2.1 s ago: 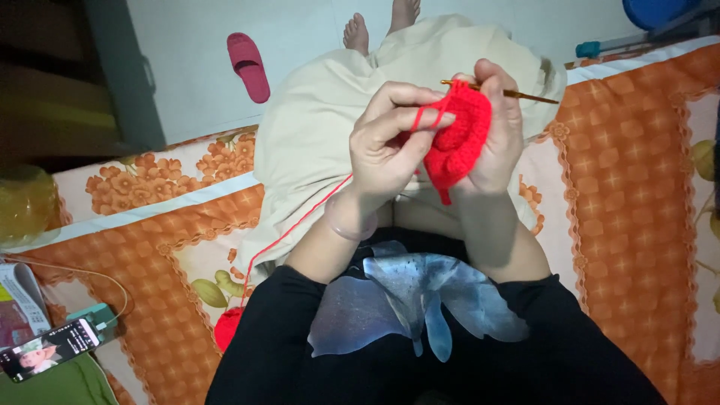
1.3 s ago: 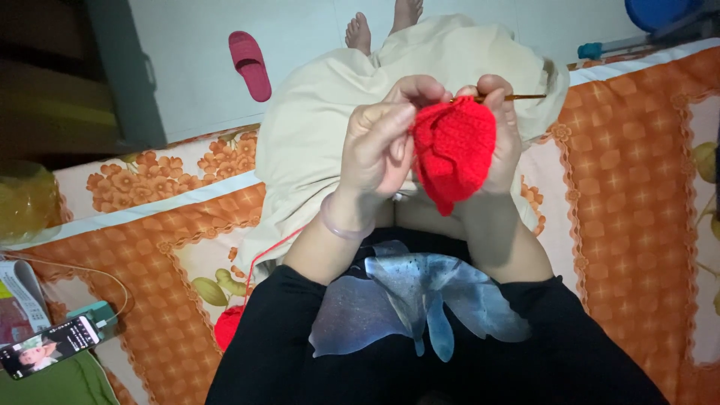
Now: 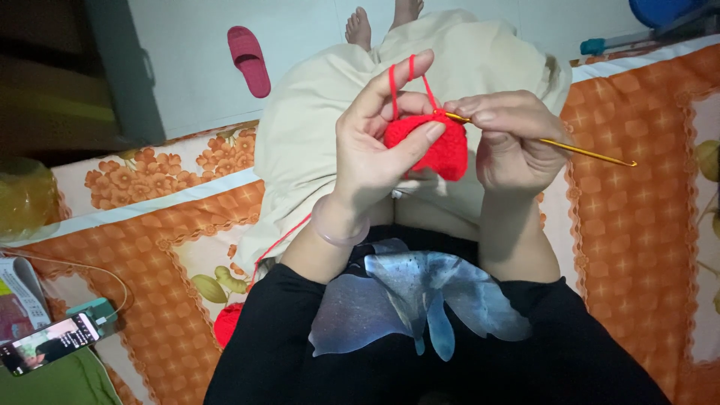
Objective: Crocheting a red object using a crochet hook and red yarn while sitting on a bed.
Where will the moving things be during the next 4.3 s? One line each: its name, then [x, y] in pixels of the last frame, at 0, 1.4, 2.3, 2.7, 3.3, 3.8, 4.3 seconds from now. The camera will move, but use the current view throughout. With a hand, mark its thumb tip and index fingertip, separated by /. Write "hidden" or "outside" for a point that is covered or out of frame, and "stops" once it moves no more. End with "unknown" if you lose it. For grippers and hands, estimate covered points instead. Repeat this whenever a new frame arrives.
red crochet piece: [433, 146] [448, 149] [446, 151] [441, 141] [432, 145] [444, 148] [455, 147]
gold crochet hook: [538, 138] [540, 101] [562, 143] [504, 172] [523, 159] [504, 106] [540, 98]
left hand: [439, 126]/[418, 63] [434, 119]/[429, 76] [427, 117]/[427, 87] [438, 117]/[419, 72] [418, 110]/[411, 75] [441, 114]/[437, 84] [410, 128]/[431, 118]
right hand: [490, 124]/[477, 119] [515, 104]/[493, 98] [489, 121]/[475, 116] [472, 126]/[464, 119] [486, 131]/[475, 131] [491, 101]/[475, 98] [509, 95]/[493, 98]

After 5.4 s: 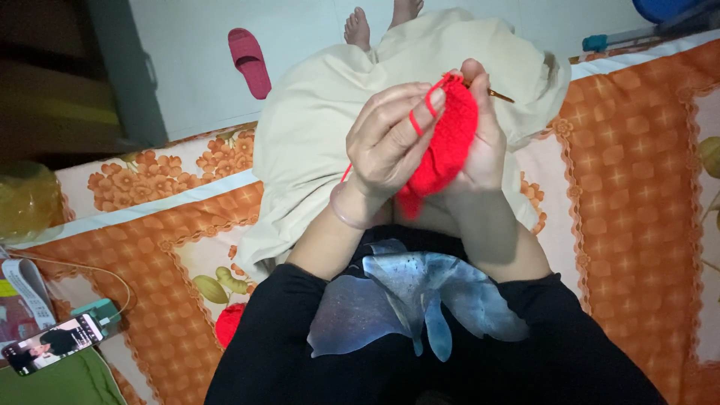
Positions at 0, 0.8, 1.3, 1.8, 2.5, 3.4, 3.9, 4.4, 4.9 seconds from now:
red crochet piece: [446, 141] [427, 142] [422, 168] [423, 175] [423, 176] [423, 152] [427, 143] [424, 147] [424, 152]
gold crochet hook: [481, 89] [529, 124] [539, 120] [545, 120] [536, 110] [546, 141] [506, 90] [537, 107] [540, 170]
left hand: [434, 112]/[435, 98] [434, 123]/[415, 63] [421, 138]/[438, 77] [419, 141]/[445, 89] [415, 143]/[448, 95] [430, 126]/[436, 90] [435, 124]/[436, 83] [430, 127]/[428, 87] [429, 136]/[430, 94]
right hand: [482, 83]/[470, 70] [489, 116]/[471, 109] [496, 118]/[477, 116] [501, 121]/[479, 118] [497, 118]/[475, 118] [489, 130]/[468, 131] [500, 89]/[485, 94] [507, 107]/[490, 106] [500, 148]/[475, 144]

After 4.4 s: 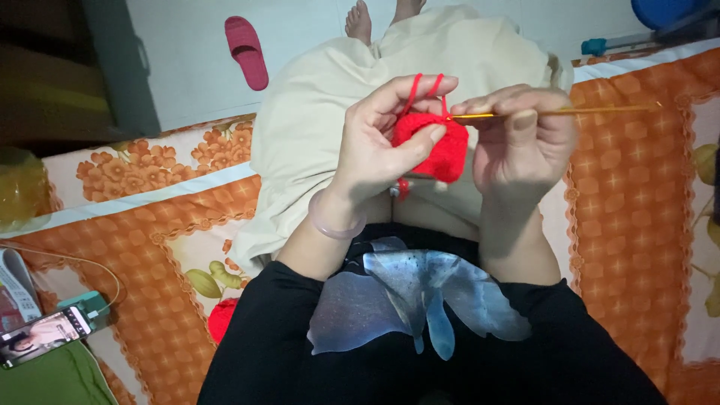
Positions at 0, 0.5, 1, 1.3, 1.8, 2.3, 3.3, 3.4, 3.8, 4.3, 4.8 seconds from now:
red crochet piece: [434, 147] [435, 153] [434, 158] [428, 164] [419, 117] [429, 73] [411, 47] [412, 45] [436, 49] [447, 54] [447, 57]
gold crochet hook: [554, 111] [556, 176] [556, 181] [568, 166] [570, 146] [622, 20] [530, 107] [520, 107] [541, 51] [563, 21] [555, 40]
left hand: [441, 127]/[441, 86] [440, 137]/[444, 93] [438, 135]/[442, 98] [436, 135]/[442, 101] [441, 90]/[448, 46] [450, 32]/outside [435, 17]/outside [438, 14]/outside [458, 24]/outside [445, 17]/outside [456, 25]/outside
right hand: [524, 110]/[504, 109] [516, 153]/[489, 147] [504, 152]/[488, 159] [531, 154]/[493, 153] [501, 118]/[482, 126] [559, 24]/[524, 32] [446, 70]/[450, 40] [443, 67]/[465, 40] [490, 42]/[480, 42] [535, 20]/[511, 16] [508, 24]/[495, 28]

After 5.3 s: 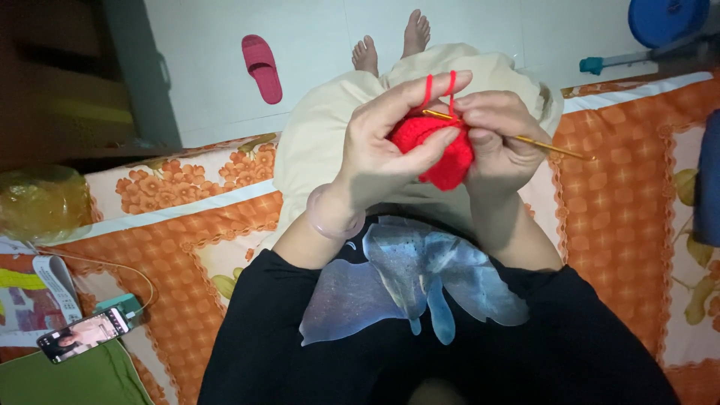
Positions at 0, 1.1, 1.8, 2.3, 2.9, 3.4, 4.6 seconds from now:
red crochet piece: [436, 151] [454, 148] [458, 138] [462, 136] [463, 144] [452, 146] [455, 146]
gold crochet hook: [509, 134] [518, 111] [536, 122] [543, 117] [533, 110] [525, 113] [545, 132]
left hand: [454, 129]/[452, 78] [448, 127]/[422, 118] [416, 142]/[404, 155] [431, 170]/[433, 154] [458, 115]/[438, 46] [437, 113]/[420, 46] [437, 118]/[406, 45]
right hand: [476, 129]/[466, 117] [501, 107]/[488, 102] [501, 108]/[496, 106] [514, 106]/[500, 99] [510, 105]/[496, 94] [500, 109]/[487, 103] [514, 118]/[504, 123]

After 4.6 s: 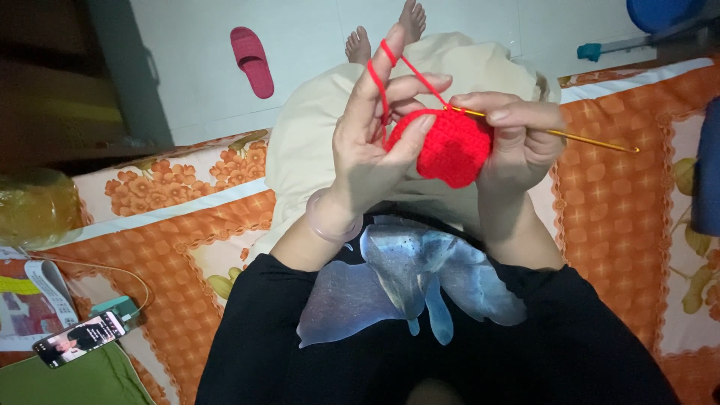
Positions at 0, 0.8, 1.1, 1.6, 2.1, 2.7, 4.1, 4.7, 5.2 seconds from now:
red crochet piece: [448, 145] [449, 152] [447, 151] [456, 154] [458, 163] [457, 146] [450, 154] stops
gold crochet hook: [542, 129] [533, 117] [539, 126] [538, 113] [535, 102] [547, 135] [534, 121] [548, 149] [552, 133]
left hand: [429, 116]/[394, 39] [433, 110]/[393, 38] [429, 108]/[390, 42] [437, 118]/[415, 37] [446, 141]/[431, 53] [440, 123]/[395, 45] [433, 117]/[366, 25] [435, 120]/[385, 64] [428, 122]/[369, 40]
right hand: [509, 115]/[499, 120] [519, 114]/[502, 115] [517, 122]/[502, 120] [517, 109]/[502, 111] [507, 112]/[488, 115] [516, 126]/[497, 118] [514, 117]/[499, 115] [509, 134]/[489, 124] [516, 123]/[493, 119]

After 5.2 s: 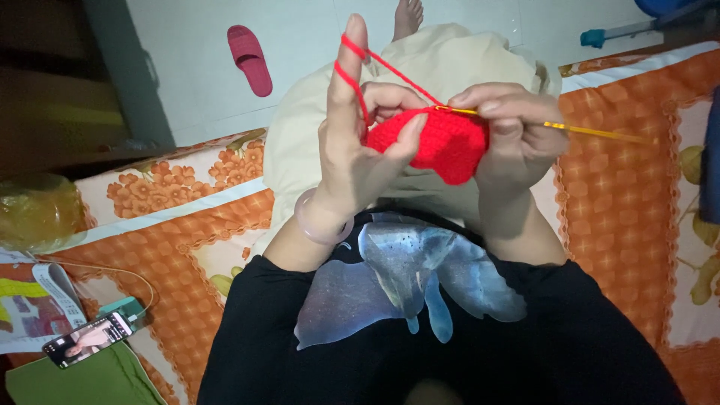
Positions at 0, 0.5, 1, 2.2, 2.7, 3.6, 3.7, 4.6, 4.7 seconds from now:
red crochet piece: [439, 143] [434, 140] [432, 150] [435, 145] [433, 139] [435, 132] [436, 130] [442, 117] [434, 125]
gold crochet hook: [543, 124] [531, 143] [500, 164] [520, 144] [535, 124] [517, 136] [511, 133] [488, 88] [466, 90]
left hand: [418, 116]/[351, 34] [422, 111]/[375, 60] [425, 118]/[340, 24] [429, 108]/[356, 17] [411, 106]/[353, 24] [432, 125]/[385, 74] [435, 127]/[398, 96] [431, 125]/[434, 120] [419, 122]/[424, 111]
right hand: [506, 115]/[484, 111] [486, 122]/[465, 116] [477, 154]/[454, 132] [491, 130]/[477, 123] [503, 116]/[479, 115] [470, 107]/[474, 103] [474, 104]/[476, 101] [474, 81]/[467, 67] [464, 85]/[452, 72]

